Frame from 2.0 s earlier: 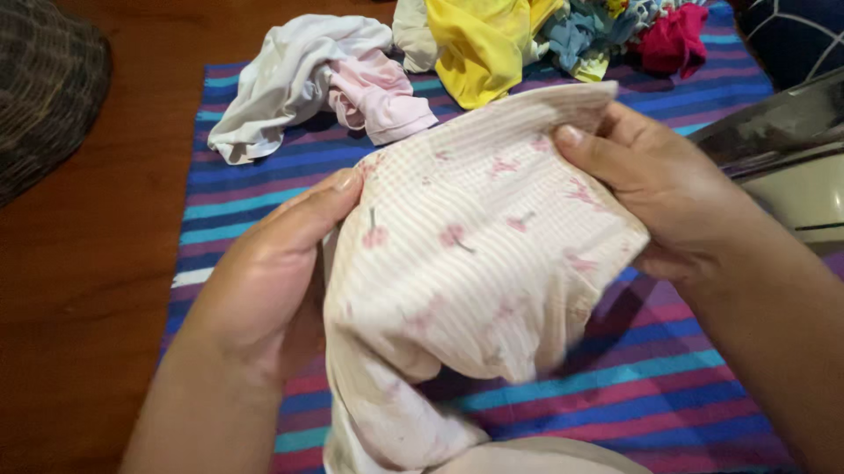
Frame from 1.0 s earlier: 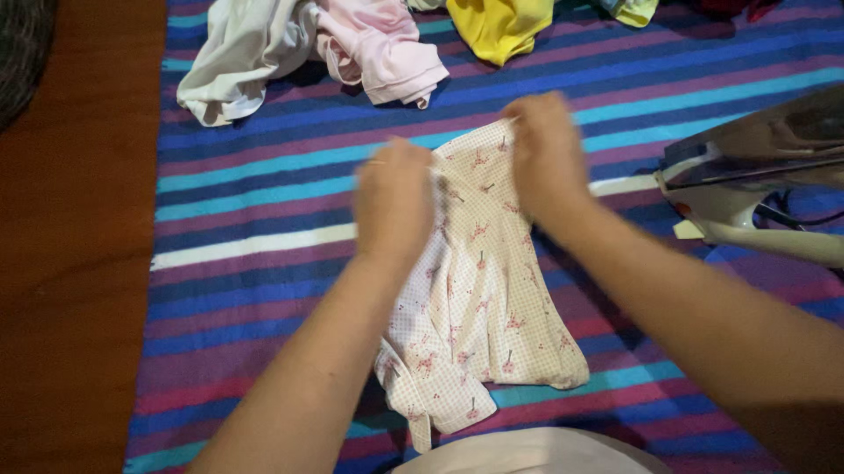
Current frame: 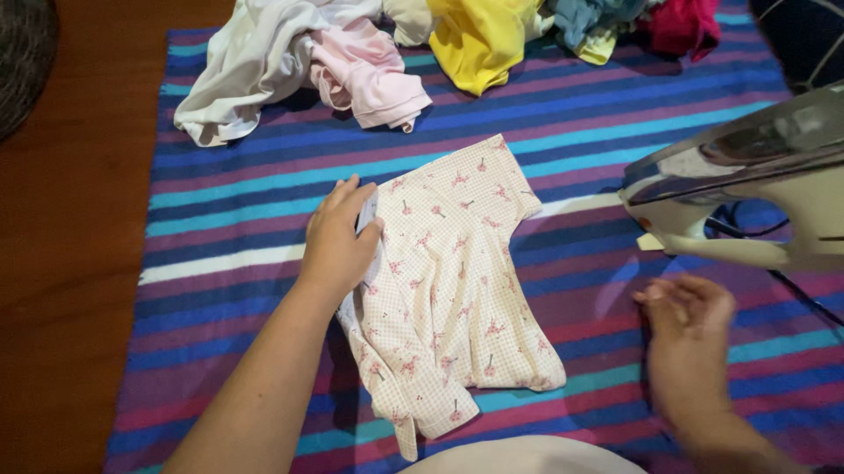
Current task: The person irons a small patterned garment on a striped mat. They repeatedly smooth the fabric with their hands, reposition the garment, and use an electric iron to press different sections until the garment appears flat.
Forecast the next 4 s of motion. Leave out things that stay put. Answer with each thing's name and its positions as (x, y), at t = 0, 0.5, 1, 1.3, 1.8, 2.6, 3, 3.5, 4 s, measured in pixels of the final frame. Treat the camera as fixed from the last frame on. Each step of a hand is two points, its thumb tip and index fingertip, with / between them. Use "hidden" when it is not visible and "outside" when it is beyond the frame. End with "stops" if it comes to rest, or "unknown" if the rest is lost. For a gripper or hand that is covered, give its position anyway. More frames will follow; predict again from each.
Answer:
cream baby shirt with pink print: (442, 283) (443, 285) (435, 287) (435, 290) (431, 292) (436, 299) (427, 296) (427, 292) (426, 285)
electric iron: (745, 184) (750, 139) (559, 207) (476, 167) (497, 175) (436, 208) (476, 257) (413, 170) (511, 202)
left hand: (377, 223)/(370, 186) (380, 230)/(371, 190) (379, 229)/(370, 187) (377, 228)/(367, 185) (368, 219)/(356, 188) (327, 214)/(325, 201) (348, 224)/(336, 215) stops
right hand: (653, 289)/(679, 272) (727, 201)/(760, 183) (582, 179)/(592, 138) (483, 133)/(479, 77) (514, 154)/(497, 101) (430, 183)/(414, 140) (502, 241)/(472, 188) (403, 136)/(401, 88) (525, 163)/(525, 116)

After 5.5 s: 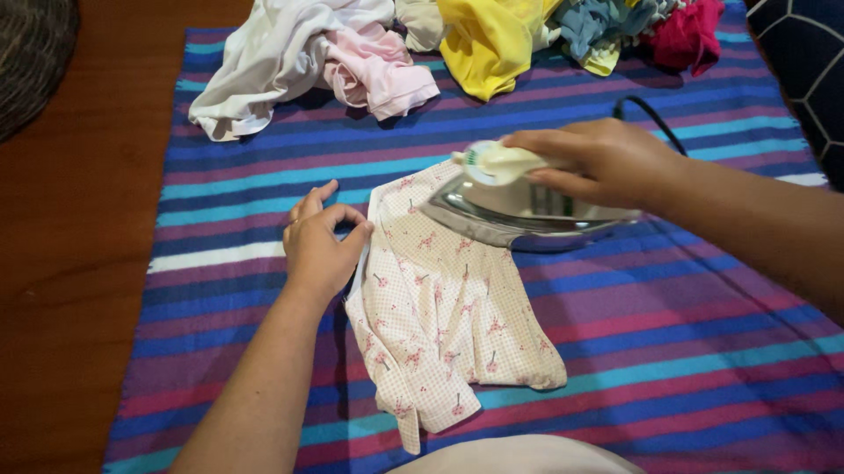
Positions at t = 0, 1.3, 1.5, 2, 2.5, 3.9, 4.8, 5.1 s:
electric iron: (525, 198) (498, 190) (552, 184) (520, 178) (504, 173) (469, 214) (562, 214) (502, 168)
right hand: (536, 183)/(506, 141) (483, 163)/(475, 115) (543, 153)/(543, 108) (515, 155)/(505, 111) (493, 143)/(489, 105) (474, 196)/(458, 148) (572, 195)/(563, 146) (491, 138)/(488, 96)

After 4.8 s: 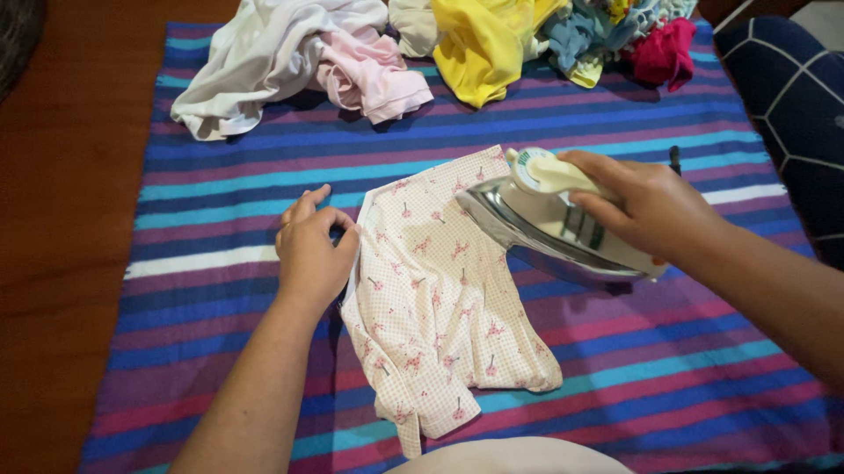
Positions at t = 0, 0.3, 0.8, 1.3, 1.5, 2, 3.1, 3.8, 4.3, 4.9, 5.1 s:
electric iron: (557, 217) (498, 173) (524, 192) (516, 154) (522, 174) (509, 221) (475, 180) (563, 226) (485, 166) (531, 217) (514, 179)
right hand: (566, 200)/(558, 152) (490, 143)/(486, 101) (512, 156)/(516, 110) (513, 116)/(520, 77) (526, 134)/(534, 98) (528, 206)/(509, 159) (481, 153)/(483, 121) (586, 202)/(578, 154) (485, 134)/(481, 94) (536, 188)/(531, 144) (519, 149)/(516, 104)

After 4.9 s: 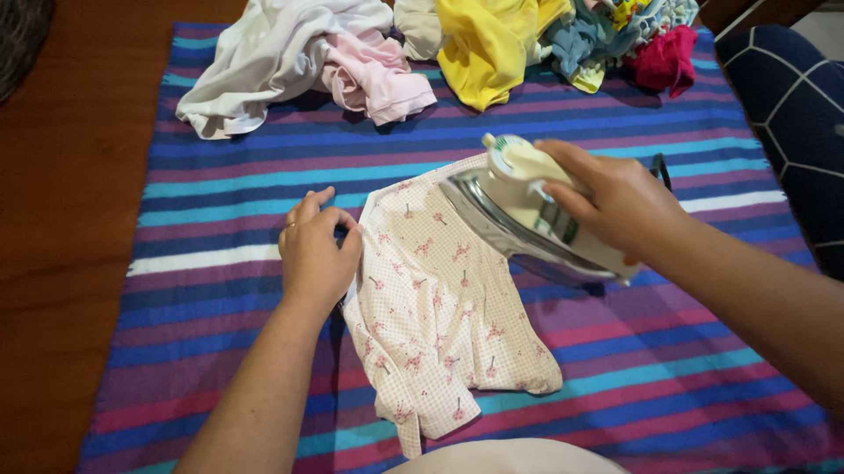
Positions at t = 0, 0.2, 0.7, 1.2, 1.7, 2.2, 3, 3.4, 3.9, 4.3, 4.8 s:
cream baby shirt with pink print: (439, 290) (439, 289) (440, 291) (442, 294) (441, 289) (452, 291) (431, 235) (470, 52) (437, 205) (438, 213) (439, 224)
electric iron: (538, 213) (520, 177) (608, 152) (705, 115) (747, 163) (753, 190) stops
left hand: (356, 229)/(350, 230) (356, 232)/(350, 230) (355, 233)/(351, 231) (357, 235)/(350, 233) (364, 228)/(355, 218) (420, 205)/(410, 181) (319, 126)/(322, 132) outside (298, 286)/(295, 277) (367, 280)/(377, 243) (357, 325)/(369, 310)
right hand: (539, 188)/(535, 145) (522, 150)/(520, 107) (613, 117)/(627, 85) (756, 137)/(761, 136) (778, 227)/(817, 224) (710, 260)/(706, 258) (572, 241)/(582, 242) (695, 47)/(708, 36) (584, 290)/(583, 280) (577, 299)/(568, 285) (601, 312)/(589, 295)

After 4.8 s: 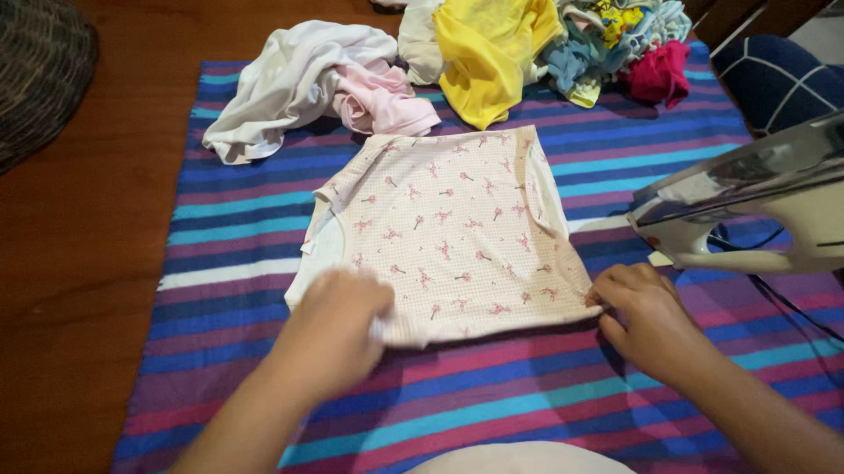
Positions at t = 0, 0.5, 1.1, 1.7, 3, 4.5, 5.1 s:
cream baby shirt with pink print: (446, 237) (437, 252) (439, 270) (444, 276) (447, 272) (445, 273) (439, 256)
light pink garment: (382, 99) (382, 99) (382, 99) (382, 99) (403, 71) (368, 67) (368, 67)
left hand: (369, 335)/(381, 320) (326, 328)/(302, 324) (305, 345)/(289, 326) (425, 295)/(415, 247) (400, 108)/(397, 82) (345, 140)/(341, 133) (321, 126)/(293, 122)
right hand: (607, 320)/(595, 303) (590, 291)/(610, 285) (592, 325)/(606, 318) (478, 289)/(479, 246) (511, 189)/(520, 155) (541, 147)/(550, 147) (514, 150)/(514, 116)

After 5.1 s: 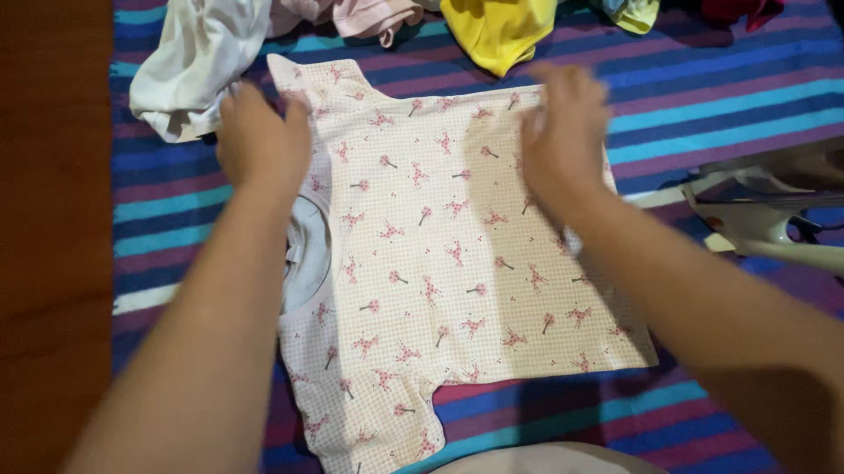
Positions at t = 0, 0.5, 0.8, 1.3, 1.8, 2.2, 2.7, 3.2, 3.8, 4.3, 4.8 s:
cream baby shirt with pink print: (448, 250) (446, 247) (448, 248) (448, 242) (441, 244) (449, 242) (433, 253) (428, 259) (426, 240) (429, 241) (437, 234)
left hand: (301, 100)/(266, 97) (304, 106)/(280, 100) (272, 106)/(269, 97) (439, 152)/(433, 125) (444, 258)/(420, 203) (338, 315)/(310, 268) (307, 361)/(294, 366) (280, 388)/(259, 365) (412, 323)/(386, 277) (408, 266)/(391, 239) (354, 176)/(327, 138)
right hand: (536, 120)/(536, 77) (530, 138)/(548, 90) (532, 138)/(549, 91) (470, 173)/(473, 124) (470, 258)/(465, 209) (568, 252)/(568, 209) (412, 417)/(400, 407) (399, 425)/(391, 410) (525, 268)/(521, 220) (531, 263)/(532, 226) (448, 183)/(444, 143)

